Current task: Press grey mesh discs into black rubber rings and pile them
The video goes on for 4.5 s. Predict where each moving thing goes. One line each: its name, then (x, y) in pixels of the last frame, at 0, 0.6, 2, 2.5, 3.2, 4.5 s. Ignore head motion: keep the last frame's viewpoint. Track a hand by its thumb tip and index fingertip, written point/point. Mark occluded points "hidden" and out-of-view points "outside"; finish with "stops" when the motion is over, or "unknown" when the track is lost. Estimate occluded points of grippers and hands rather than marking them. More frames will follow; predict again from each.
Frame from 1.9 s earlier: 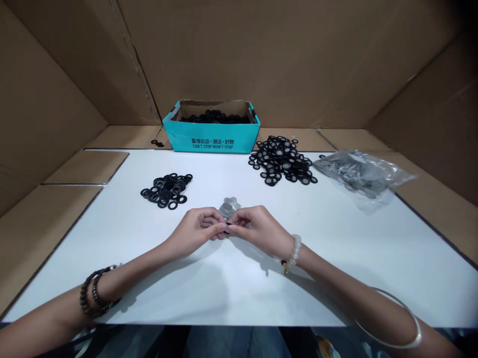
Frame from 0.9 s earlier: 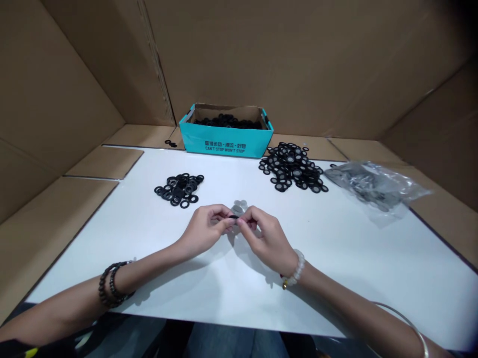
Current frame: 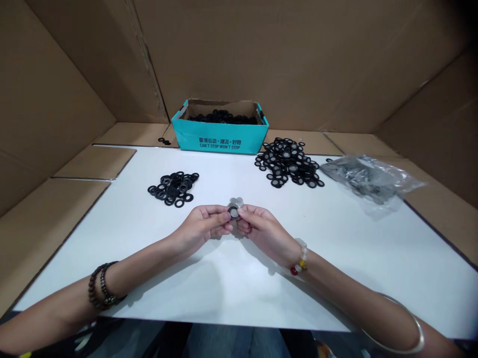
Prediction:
left hand: (233, 215)/(234, 215) (236, 218)/(232, 221) (232, 220)/(229, 219) (234, 216)/(233, 219) (233, 217)/(233, 219) (183, 187)/(179, 184)
right hand: (237, 209)/(249, 224) (234, 218)/(238, 225) (235, 220)/(236, 228) (237, 212)/(238, 221) (239, 212)/(240, 223) (283, 177)/(282, 168)

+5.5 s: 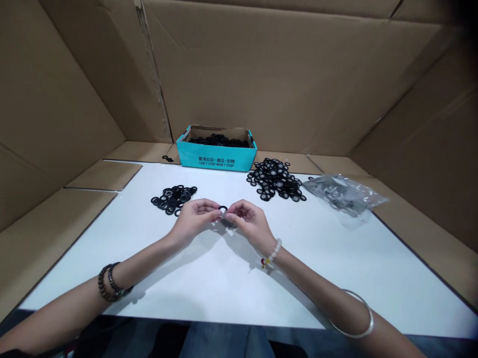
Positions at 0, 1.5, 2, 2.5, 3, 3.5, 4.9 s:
black rubber ring: (223, 211) (226, 219) (225, 219) (224, 224) (222, 220) (223, 220) (226, 222)
left hand: (224, 213)/(219, 209) (221, 220)/(221, 221) (225, 221)/(222, 222) (222, 226)/(225, 230) (220, 220)/(221, 223) (228, 223)/(223, 227) (230, 226)/(226, 229)
right hand: (225, 215)/(229, 216) (226, 220)/(226, 225) (226, 222)/(231, 226) (229, 223)/(233, 233) stops

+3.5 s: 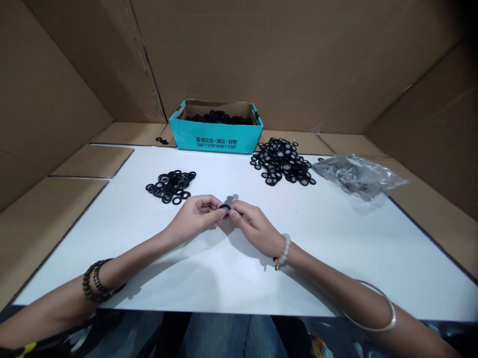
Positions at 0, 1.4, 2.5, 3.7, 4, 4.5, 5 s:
black rubber ring: (224, 209) (228, 211) (224, 214) (227, 211) (226, 213) (224, 214) (225, 219)
left hand: (230, 212)/(225, 216) (232, 215)/(228, 218) (228, 214)/(226, 217) (228, 212)/(231, 215) (229, 213)/(231, 217) (226, 213)/(228, 220) (229, 220)/(232, 224)
right hand: (230, 209)/(232, 223) (233, 206)/(235, 225) (232, 216)/(218, 208) (229, 217)/(231, 211) (227, 219)/(230, 215) (226, 220)/(228, 208) (224, 224)/(228, 217)

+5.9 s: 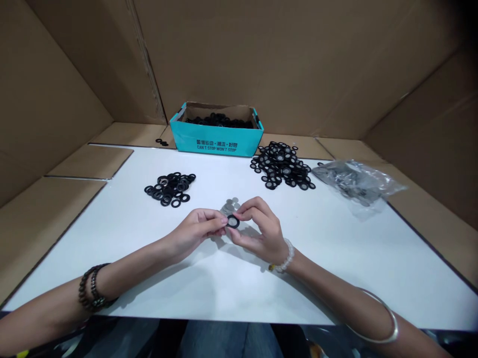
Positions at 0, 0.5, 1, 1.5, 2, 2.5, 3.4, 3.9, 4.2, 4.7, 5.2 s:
black rubber ring: (232, 221) (231, 222) (228, 214) (230, 216) (228, 212) (224, 218) hidden hidden hidden hidden hidden
black rubber ring: hidden hidden hidden hidden hidden hidden hidden (190, 180) (213, 197) stops
left hand: (230, 221)/(225, 232) (230, 218)/(230, 225) (224, 212)/(222, 221) (223, 216)/(223, 224) (226, 212)/(223, 221) (228, 220)/(227, 222) (181, 198)/(176, 195) (187, 180)/(185, 183) (214, 196)/(211, 201) stops
right hand: (231, 226)/(239, 225) (231, 225)/(234, 222) (233, 218)/(234, 218) (231, 218)/(232, 222) (228, 219)/(224, 203) (227, 226)/(218, 214) (268, 182)/(270, 173) (234, 206)/(228, 205) (233, 208)/(227, 210) (236, 204)/(231, 207) (235, 208)/(233, 214)

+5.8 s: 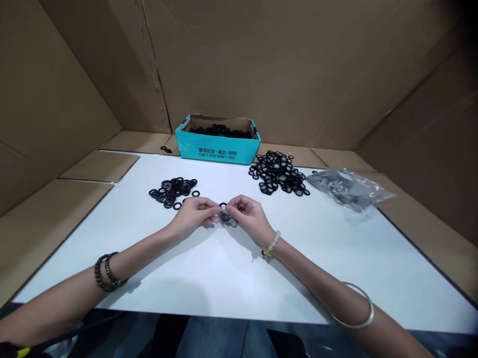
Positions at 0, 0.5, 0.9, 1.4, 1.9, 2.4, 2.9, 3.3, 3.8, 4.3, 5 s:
black rubber ring: (223, 207) (222, 210) (224, 213) (224, 213) (225, 217) (224, 213) (222, 217) (222, 213) (226, 213) (221, 218) (227, 214)
left hand: (223, 210)/(220, 211) (224, 210)/(219, 214) (224, 213)/(221, 216) (225, 215)/(222, 219) (222, 217)/(222, 220) (228, 215)/(225, 218) (229, 221)/(225, 225) (223, 214)/(220, 216) (228, 217)/(224, 216) (229, 223)/(224, 224) (228, 217)/(228, 219)
right hand: (226, 207)/(229, 209) (228, 209)/(230, 208) (224, 215)/(228, 218) (224, 213)/(225, 217) (227, 219)/(226, 224) (225, 215)/(232, 222) (226, 215)/(231, 224) (225, 216)/(229, 225) (232, 207)/(232, 223) (226, 216)/(229, 230) (233, 207)/(231, 223)

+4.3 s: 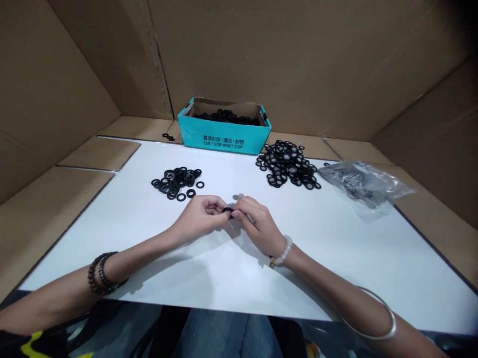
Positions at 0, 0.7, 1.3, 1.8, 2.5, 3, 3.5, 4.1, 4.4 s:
black rubber ring: (228, 212) (235, 207) (234, 208) (230, 211) (240, 195) hidden hidden hidden hidden
grey mesh disc: (234, 207) (235, 207) (235, 209) (230, 211) (240, 195) hidden hidden hidden hidden
black rubber ring: hidden hidden hidden hidden hidden (199, 184) (209, 184) (233, 201) (233, 205)
left hand: (236, 217)/(231, 218) (235, 211)/(235, 213) (236, 211)/(234, 216) (232, 211)/(228, 215) (231, 200)/(229, 202) (202, 185)/(201, 186) (215, 186)/(206, 186) (232, 206)/(226, 201) (236, 210)/(231, 203)
right hand: (234, 211)/(236, 224) (241, 200)/(238, 217) (240, 204)/(240, 220) (235, 215)/(225, 205) (243, 199)/(243, 191) (260, 186)/(255, 181) (240, 203)/(239, 206) (232, 204)/(234, 204) (233, 204)/(234, 208)

